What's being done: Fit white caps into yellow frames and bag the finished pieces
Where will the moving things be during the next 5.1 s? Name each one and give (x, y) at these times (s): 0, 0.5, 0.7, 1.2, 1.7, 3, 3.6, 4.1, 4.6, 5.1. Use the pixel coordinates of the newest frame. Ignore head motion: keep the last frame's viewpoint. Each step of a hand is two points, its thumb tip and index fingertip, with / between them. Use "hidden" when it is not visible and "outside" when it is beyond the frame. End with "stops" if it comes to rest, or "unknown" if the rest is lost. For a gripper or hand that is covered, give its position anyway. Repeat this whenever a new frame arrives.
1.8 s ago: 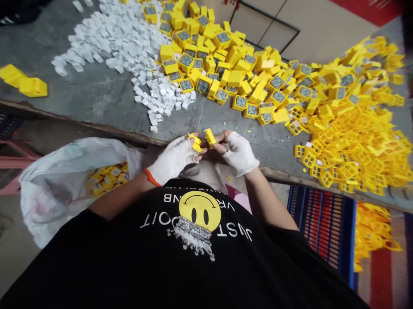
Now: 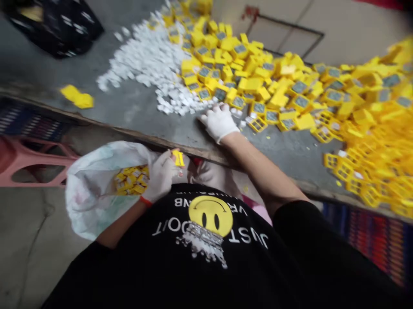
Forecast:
yellow four-slot frame: (178, 158) (191, 157) (197, 157) (211, 156) (216, 157) (207, 155) (203, 155) (206, 156) (206, 166) (202, 159)
small white cap: hidden hidden hidden (241, 144) (225, 160) (209, 158) (200, 159) (204, 160) hidden hidden
small white cap: hidden hidden hidden hidden hidden (233, 133) (231, 131) (217, 158) (206, 167) (205, 163)
right hand: (208, 122)/(202, 123) (156, 119)/(152, 119) (199, 136)/(195, 136) (235, 144)/(238, 142) (221, 163)/(220, 162) (209, 163)/(206, 161) (233, 134)/(231, 131) (216, 160)/(212, 157) (213, 180)/(201, 174) (223, 124)/(224, 120)

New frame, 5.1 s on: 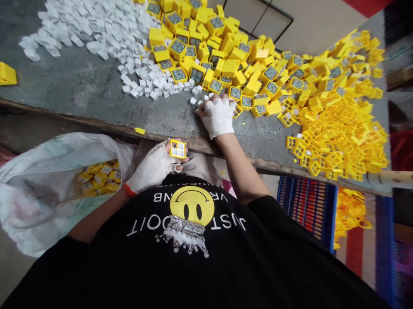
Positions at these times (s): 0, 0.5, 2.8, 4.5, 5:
yellow four-slot frame: (178, 149) (177, 154) hidden (178, 169) hidden
yellow housing with grey switches: hidden hidden (217, 143) (192, 156) hidden
right hand: (198, 110)/(199, 106) (179, 152)/(177, 145) (214, 144)/(205, 135) (176, 154)/(159, 136) (176, 133)/(174, 123)

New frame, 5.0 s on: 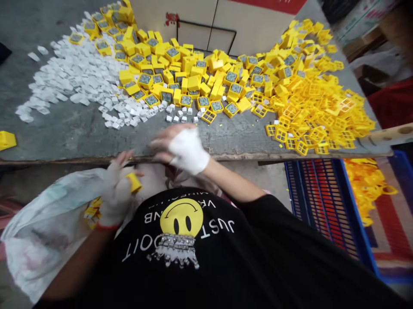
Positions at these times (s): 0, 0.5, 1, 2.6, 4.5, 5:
yellow four-slot frame: (208, 116) (181, 148) (166, 158) (166, 160) (161, 161) (157, 160)
right hand: (158, 150)/(155, 142) (187, 147)/(191, 149) (204, 115)/(202, 110) (182, 155)/(180, 157) (174, 139)/(175, 138) (169, 143)/(169, 143)

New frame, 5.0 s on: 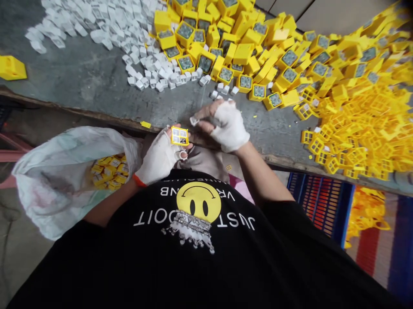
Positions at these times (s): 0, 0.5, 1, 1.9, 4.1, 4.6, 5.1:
yellow four-slot frame: (179, 136) (192, 146) (174, 143) (191, 145) hidden hidden hidden
yellow four-slot frame: (304, 112) (304, 112) (304, 112) (304, 112) (304, 112) (287, 112) (269, 112)
yellow housing with grey switches: (259, 92) (259, 92) (260, 92) (245, 128) hidden hidden hidden
small white cap: (194, 120) (194, 151) (177, 147) (193, 149) hidden hidden hidden
left hand: (172, 125)/(179, 126) (191, 134)/(198, 138) (167, 135)/(174, 132) (190, 146)/(187, 135) unknown
right hand: (193, 120)/(192, 121) (213, 137)/(204, 132) (246, 95)/(260, 92) (238, 115)/(252, 125) unknown

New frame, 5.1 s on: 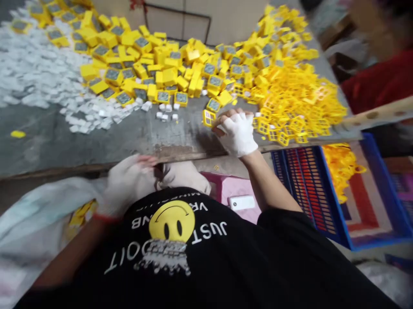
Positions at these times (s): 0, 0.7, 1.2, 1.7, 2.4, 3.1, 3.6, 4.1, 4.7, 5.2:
yellow four-slot frame: (209, 118) (159, 135) (135, 163) (150, 158) (148, 159) (147, 160) (152, 160) (153, 166) (144, 160) (147, 161)
small white cap: hidden (170, 121) (180, 118) (165, 141) (145, 164) hidden hidden hidden hidden hidden
small white cap: hidden hidden hidden (163, 115) (168, 112) (144, 157) hidden hidden hidden hidden
small white cap: hidden hidden hidden hidden hidden (169, 111) (154, 147) (148, 168) hidden hidden
small white cap: hidden hidden hidden (158, 118) (158, 118) (158, 118) (158, 118) (158, 118) (154, 131) (148, 163)
right hand: (213, 128)/(214, 126) (160, 142)/(168, 138) (177, 126)/(176, 120) (161, 143)/(162, 143) (173, 124)/(170, 122) (171, 122)/(169, 119) (152, 150)/(152, 145) (146, 169)/(145, 165) (152, 135)/(152, 131) (147, 167)/(158, 159)

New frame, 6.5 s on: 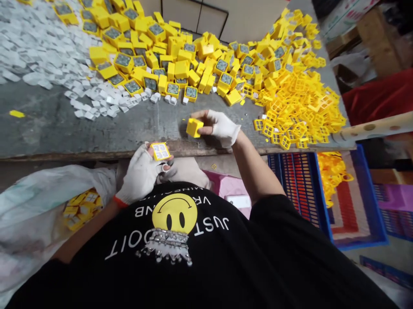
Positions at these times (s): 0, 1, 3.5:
yellow housing with grey switches: (194, 128) (182, 128) hidden
right hand: (194, 130)/(190, 115) (182, 140)/(177, 119) unknown

